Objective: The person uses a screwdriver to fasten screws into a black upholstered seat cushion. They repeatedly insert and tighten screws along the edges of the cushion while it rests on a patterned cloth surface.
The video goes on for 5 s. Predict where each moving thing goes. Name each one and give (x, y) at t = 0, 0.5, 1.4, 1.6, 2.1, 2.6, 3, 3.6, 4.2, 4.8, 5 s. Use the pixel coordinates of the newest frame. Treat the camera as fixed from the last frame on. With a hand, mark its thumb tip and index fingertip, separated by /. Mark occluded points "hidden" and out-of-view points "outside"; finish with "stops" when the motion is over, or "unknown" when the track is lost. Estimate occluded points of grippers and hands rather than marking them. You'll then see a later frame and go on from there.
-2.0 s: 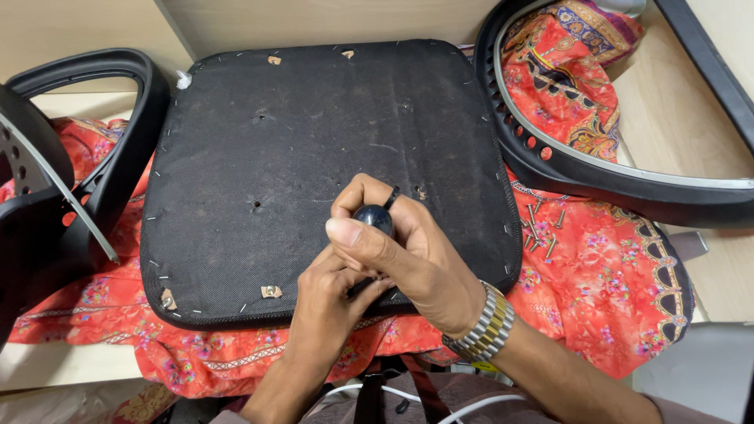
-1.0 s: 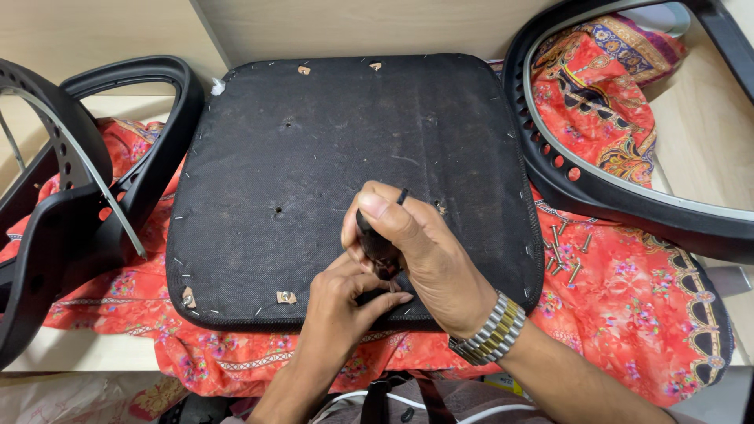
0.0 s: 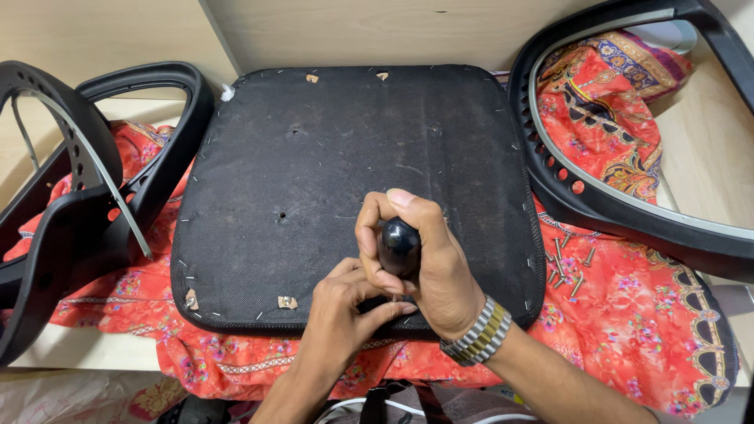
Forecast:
black-handled screwdriver: (398, 250) (410, 254) (399, 249) (396, 259) (396, 251) (399, 266) (397, 268) (391, 259) (386, 289) (395, 273) (380, 301)
left hand: (407, 311)/(407, 290) (403, 309)/(407, 287) (402, 306)/(403, 294) (401, 307)/(400, 297) (405, 304)/(397, 292) (401, 307)/(396, 297) (402, 304)/(396, 293) (399, 303)/(402, 292) (400, 305)/(392, 302) (403, 304)/(397, 292) (394, 300)/(388, 298)
right hand: (402, 187)/(375, 251) (426, 194)/(387, 230) (399, 186)/(377, 252) (401, 202)/(374, 260) (415, 195)/(372, 249) (413, 212)/(376, 267) (401, 219)/(382, 254) (400, 206)/(377, 251) (364, 228)/(366, 298) (393, 241)/(366, 270) (370, 269)/(365, 302)

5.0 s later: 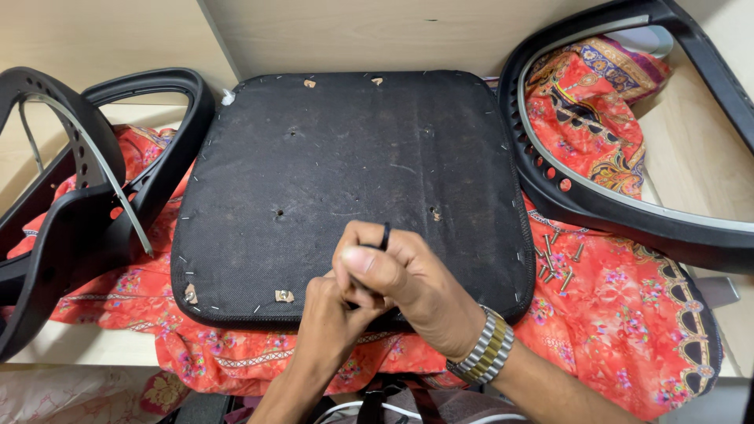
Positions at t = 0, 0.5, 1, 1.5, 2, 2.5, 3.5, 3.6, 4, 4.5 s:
black-handled screwdriver: (368, 286) (375, 273) (399, 259) (395, 241) (396, 244) (399, 254) (382, 257) (389, 260) (396, 255) (391, 238)
left hand: (386, 296)/(380, 294) (393, 300)/(388, 286) (393, 304)/(391, 290) (396, 296)/(386, 281) (398, 296)/(386, 283) (398, 303)/(398, 289) (400, 298)/(385, 289) (398, 299)/(383, 292) (395, 300)/(394, 291) (395, 294)/(396, 284)
right hand: (357, 254)/(354, 289) (376, 239)/(364, 265) (409, 202)/(377, 271) (423, 207)/(379, 245) (410, 216)/(379, 240) (394, 205)/(380, 263) (380, 214)/(369, 248) (383, 219)/(373, 257) (392, 215)/(381, 259) (408, 191)/(379, 217)

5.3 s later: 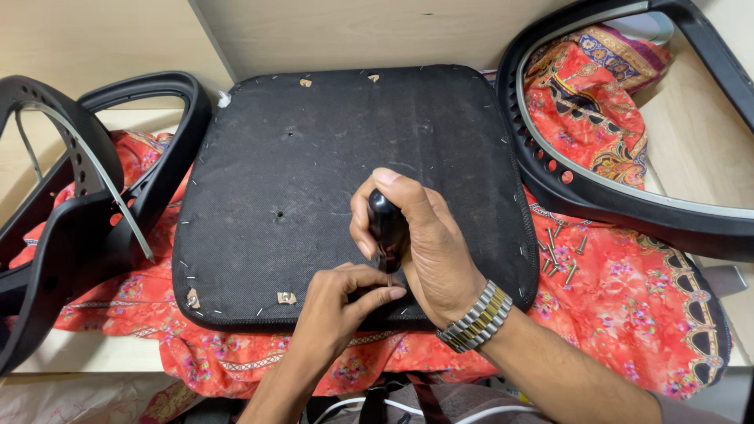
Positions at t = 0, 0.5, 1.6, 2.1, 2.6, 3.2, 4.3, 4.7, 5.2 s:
black-handled screwdriver: (386, 228) (374, 233) (385, 259) (396, 246) (402, 280) (373, 239) (407, 239) (383, 258) (385, 246)
left hand: (397, 292)/(397, 283) (389, 291)/(392, 285) (398, 296)/(392, 284) (400, 293)/(388, 280) (388, 303)/(384, 298) (388, 290)/(388, 280) (401, 298)/(389, 291) stops
right hand: (388, 173)/(368, 225) (369, 179)/(352, 228) (366, 220)/(370, 272) (387, 200)/(384, 232) (381, 260)/(398, 289) (374, 189)/(345, 219) (405, 196)/(394, 238) (373, 223)/(362, 252) (374, 200)/(372, 221)

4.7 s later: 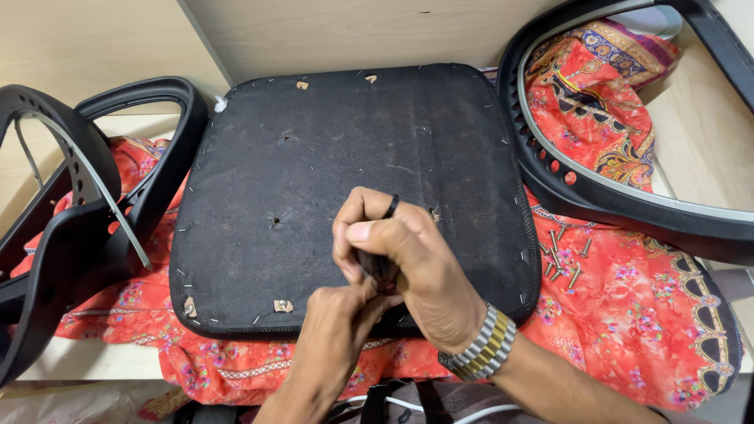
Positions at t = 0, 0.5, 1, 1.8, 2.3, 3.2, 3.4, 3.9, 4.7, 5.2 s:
black-handled screwdriver: (376, 265) (378, 252) (376, 265) (382, 258) (382, 265) (396, 261) (407, 278) (384, 250) (393, 260) (395, 264)
right hand: (364, 230)/(354, 259) (366, 206)/(364, 227) (362, 216)/(358, 246) (370, 203)/(359, 240) (364, 220)/(367, 262) (376, 222)/(387, 266) (378, 243)/(398, 288) (382, 196)/(359, 229) (379, 208)/(375, 271) (380, 213)/(373, 274)

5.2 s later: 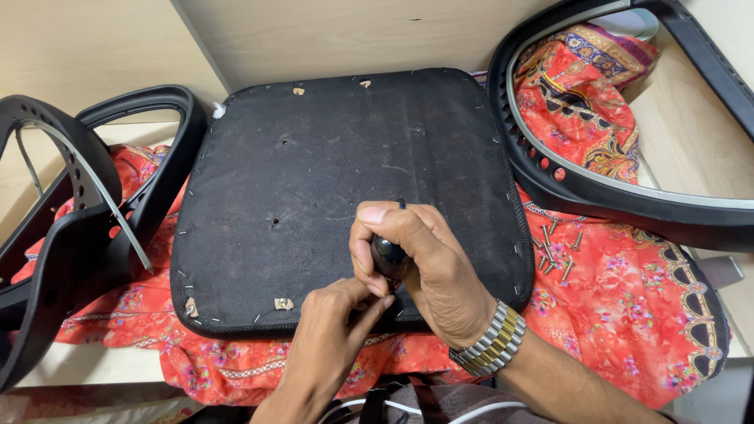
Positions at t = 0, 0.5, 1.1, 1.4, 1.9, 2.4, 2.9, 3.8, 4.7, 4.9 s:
black-handled screwdriver: (390, 258) (381, 261) (380, 258) (373, 254) (392, 253) (391, 236) (402, 241) (382, 270) (374, 258) (371, 245)
left hand: (389, 303)/(375, 298) (386, 295)/(373, 298) (390, 294)/(382, 294) (389, 289)/(371, 297) (399, 294)/(381, 302) (401, 290)/(388, 286) (399, 298)/(393, 291) (398, 301)/(378, 303) (398, 298)/(383, 299) (394, 296)/(392, 289)
right hand: (375, 210)/(370, 269) (368, 217)/(365, 271) (372, 209)/(361, 264) (369, 207)/(352, 248) (382, 204)/(378, 260) (392, 185)/(370, 217) (393, 186)/(385, 253) (363, 226)/(368, 280) (365, 206)/(351, 257) (369, 194)/(342, 234)

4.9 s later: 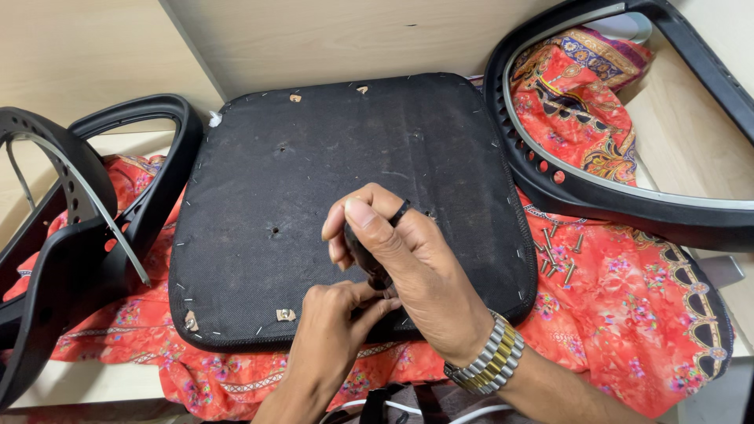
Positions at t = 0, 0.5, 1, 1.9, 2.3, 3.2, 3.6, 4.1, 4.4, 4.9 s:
black-handled screwdriver: (366, 254) (365, 262) (369, 261) (378, 267) (376, 276) (366, 264) (369, 254) (365, 258) (370, 249) (377, 251)
left hand: (390, 303)/(388, 296) (393, 308)/(390, 300) (393, 307)/(375, 307) (394, 306)/(382, 298) (392, 302)/(375, 307) (389, 298)/(386, 289) (392, 300)/(389, 287) (389, 294)/(377, 304) (388, 292)/(385, 290) (388, 295)/(386, 293)
right hand: (363, 204)/(336, 244) (352, 216)/(340, 255) (359, 212)/(349, 251) (372, 220)/(363, 258) (363, 226)/(358, 266) (357, 213)/(348, 252) (362, 202)/(353, 237) (364, 213)/(343, 257) (380, 196)/(345, 229) (375, 198)/(354, 245)

